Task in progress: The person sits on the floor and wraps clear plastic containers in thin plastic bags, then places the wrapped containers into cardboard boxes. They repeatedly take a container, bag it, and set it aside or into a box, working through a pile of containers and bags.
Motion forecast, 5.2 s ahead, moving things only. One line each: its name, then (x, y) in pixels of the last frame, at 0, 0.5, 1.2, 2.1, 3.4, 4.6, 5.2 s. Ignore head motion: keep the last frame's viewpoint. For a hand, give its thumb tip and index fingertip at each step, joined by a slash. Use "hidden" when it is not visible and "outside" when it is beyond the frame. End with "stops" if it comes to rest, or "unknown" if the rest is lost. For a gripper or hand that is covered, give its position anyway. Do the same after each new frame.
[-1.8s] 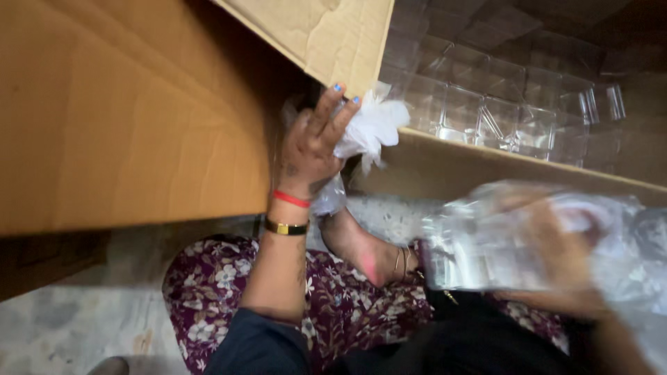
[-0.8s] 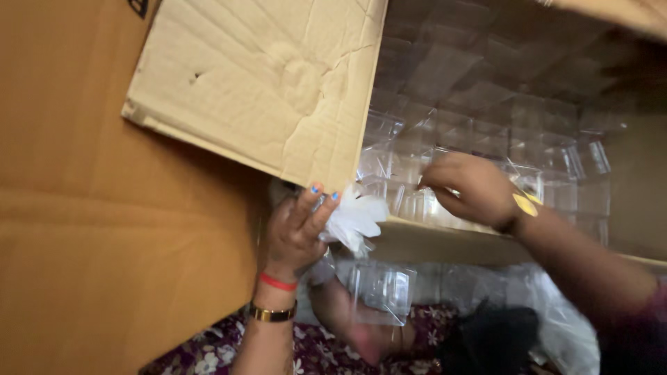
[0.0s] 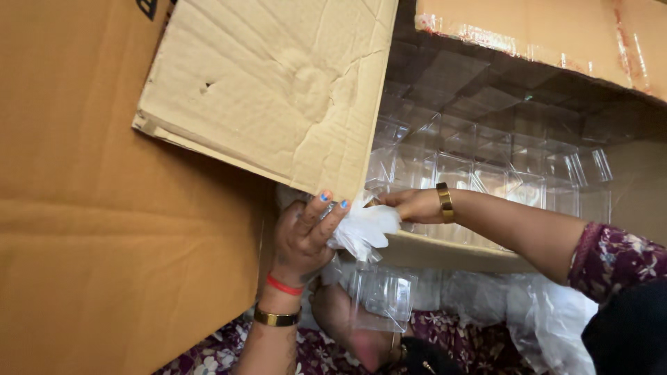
bunch of thin white plastic bags: (356, 227) (360, 226) (356, 228) (379, 326) outside outside (391, 365)
clear plastic container: hidden (386, 172) (382, 176) (453, 335) outside outside outside
large cardboard box flap: (276, 83) (278, 80) (277, 69) (295, 233) stops
left hand: (334, 223)/(346, 206) (342, 222)/(348, 205) (344, 224)/(344, 204) (411, 352)/(396, 229) outside/(440, 370) outside/(431, 361) outside/(434, 305)
right hand: (388, 222)/(370, 213) (397, 195)/(383, 136) (387, 198)/(370, 152) (477, 360)/(483, 266) outside outside outside

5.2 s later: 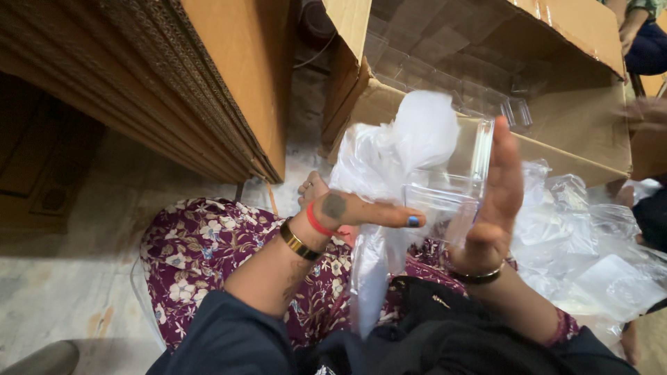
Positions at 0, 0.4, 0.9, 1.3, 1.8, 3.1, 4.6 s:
bunch of thin white plastic bags: (386, 182) (359, 163) (328, 206) (331, 216) (323, 206) stops
clear plastic container: (448, 179) (430, 180) (398, 184) (387, 176) stops
left hand: (417, 217)/(416, 138) (367, 154)/(359, 122) (342, 178)/(333, 168) (345, 190)/(343, 179) (328, 194)/(329, 185) (329, 198)/(330, 192) (331, 196)/(333, 191)
right hand: (478, 236)/(511, 143) (459, 182)/(423, 169) (406, 187)/(403, 196) (433, 186)/(432, 170) (355, 52)/(361, 34) outside outside

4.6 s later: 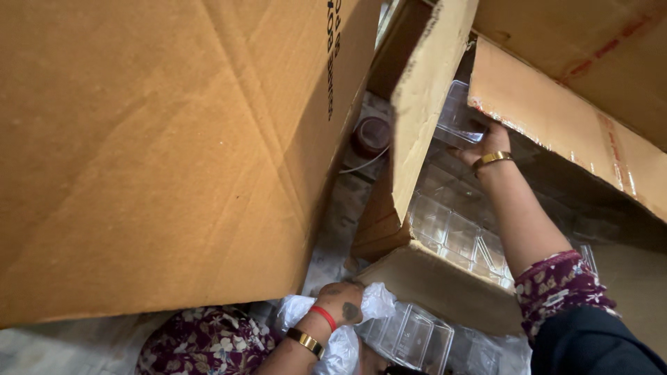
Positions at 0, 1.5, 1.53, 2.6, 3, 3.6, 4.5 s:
bunch of thin white plastic bags: (342, 323) (390, 218) (390, 219) (397, 238) (395, 238) (387, 216) (382, 248)
clear plastic container: (461, 115) (500, 268) (496, 292) (438, 341) stops
clear plastic container: hidden hidden hidden hidden (469, 160) (462, 343) (470, 355)
large cardboard box flap: (427, 94) (394, 173) (392, 173) (394, 93) (384, 127) (392, 143) (395, 98)
left hand: (352, 309)/(356, 301) (364, 208)/(394, 183) (356, 210)/(392, 184) (365, 236)/(395, 215) (360, 230)/(394, 210) (357, 213)/(391, 187) (357, 249)/(382, 224)
right hand: (485, 106)/(466, 109) (507, 280)/(538, 237) (525, 311)/(553, 262) (430, 133)/(448, 103) (444, 179)/(470, 126) outside/(467, 296) (515, 159)/(513, 166)

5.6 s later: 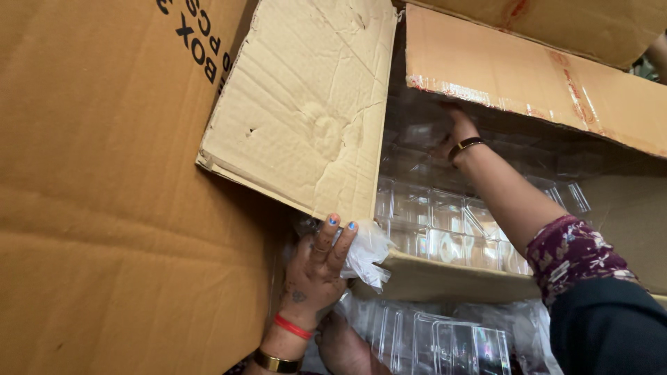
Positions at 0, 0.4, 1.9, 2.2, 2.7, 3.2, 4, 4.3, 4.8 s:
bunch of thin white plastic bags: (360, 253) (364, 251) (358, 253) (358, 252) (361, 251) (363, 238) (385, 344) outside (400, 351)
clear plastic container: hidden hidden hidden (409, 189) (408, 177) (503, 173) (530, 357) outside (542, 367)
large cardboard box flap: (307, 109) (306, 108) (305, 124) (306, 124) (303, 126) (307, 166) (436, 317) stops
left hand: (335, 262)/(354, 229) (337, 256)/(356, 226) (328, 256)/(350, 226) (328, 255)/(350, 226) (337, 252)/(354, 225) (348, 237)/(355, 210) (379, 335)/(371, 327) outside/(411, 370) (392, 331)/(384, 323)
right hand: (446, 99)/(446, 106) (461, 107)/(450, 113) (439, 229)/(431, 191) (422, 216)/(409, 182) (415, 210)/(395, 153) (488, 198)/(514, 125) (532, 267)/(481, 256) (544, 279)/(503, 247) (591, 267)/(541, 247)

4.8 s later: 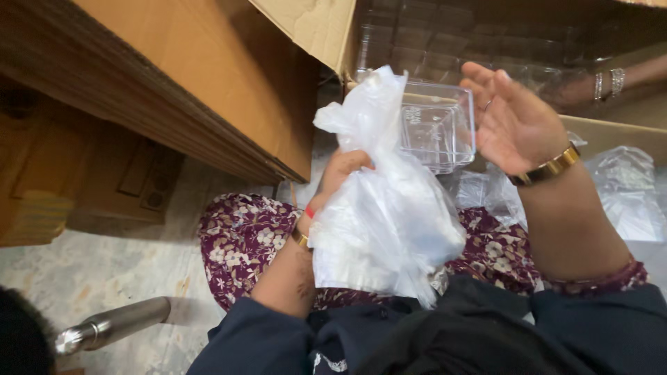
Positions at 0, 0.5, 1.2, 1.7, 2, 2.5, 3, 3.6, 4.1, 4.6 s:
bunch of thin white plastic bags: (380, 193) (375, 207) (376, 200) (372, 220) (374, 214) (394, 197) (348, 215) (347, 245) (344, 235) (336, 231)
clear plastic container: (436, 125) (433, 136) (433, 128) (420, 125) (427, 125) (453, 112) stops
left hand: (373, 177)/(368, 172) (370, 197)/(366, 192) (367, 179)/(371, 168) (358, 197)/(363, 181) (360, 188)/(367, 174) (386, 184)/(382, 179) (338, 190)/(344, 161) (362, 252)/(327, 210) (308, 233)/(300, 215) (292, 227)/(292, 218)
right hand: (511, 79)/(478, 76) (493, 125)/(435, 111) (494, 128)/(447, 96) (469, 137)/(439, 108) (473, 138)/(448, 106) (501, 127)/(464, 102) (528, 140)/(523, 101) (341, 232)/(340, 208) (368, 196)/(385, 174) (365, 208)/(381, 190)

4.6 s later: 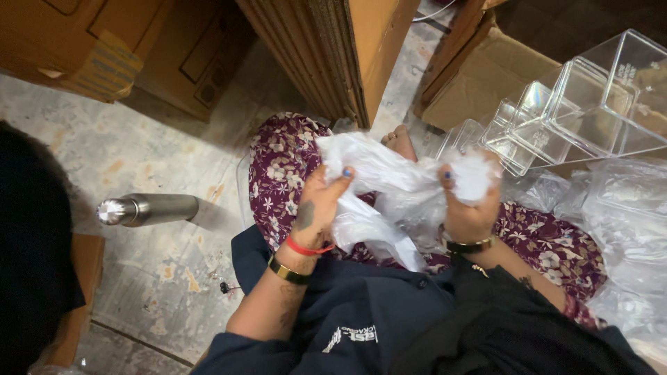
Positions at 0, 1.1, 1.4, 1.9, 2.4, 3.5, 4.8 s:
bunch of thin white plastic bags: (401, 187) (447, 226) (431, 211) (363, 133) (363, 154) (388, 204) hidden
single thin white plastic bag: hidden hidden hidden (326, 181) (333, 186) (393, 184) (408, 205)
left hand: (352, 169)/(353, 159) (420, 262)/(437, 214) (396, 219)/(405, 199) (338, 183)/(330, 153) (346, 197)/(346, 177) (383, 189)/(374, 164) (377, 186)/(378, 183)
right hand: (444, 174)/(467, 161) (497, 204)/(463, 207) (475, 200)/(455, 206) (386, 174)/(374, 160) (375, 154)/(369, 149) (420, 182)/(406, 174) (435, 173)/(421, 184)

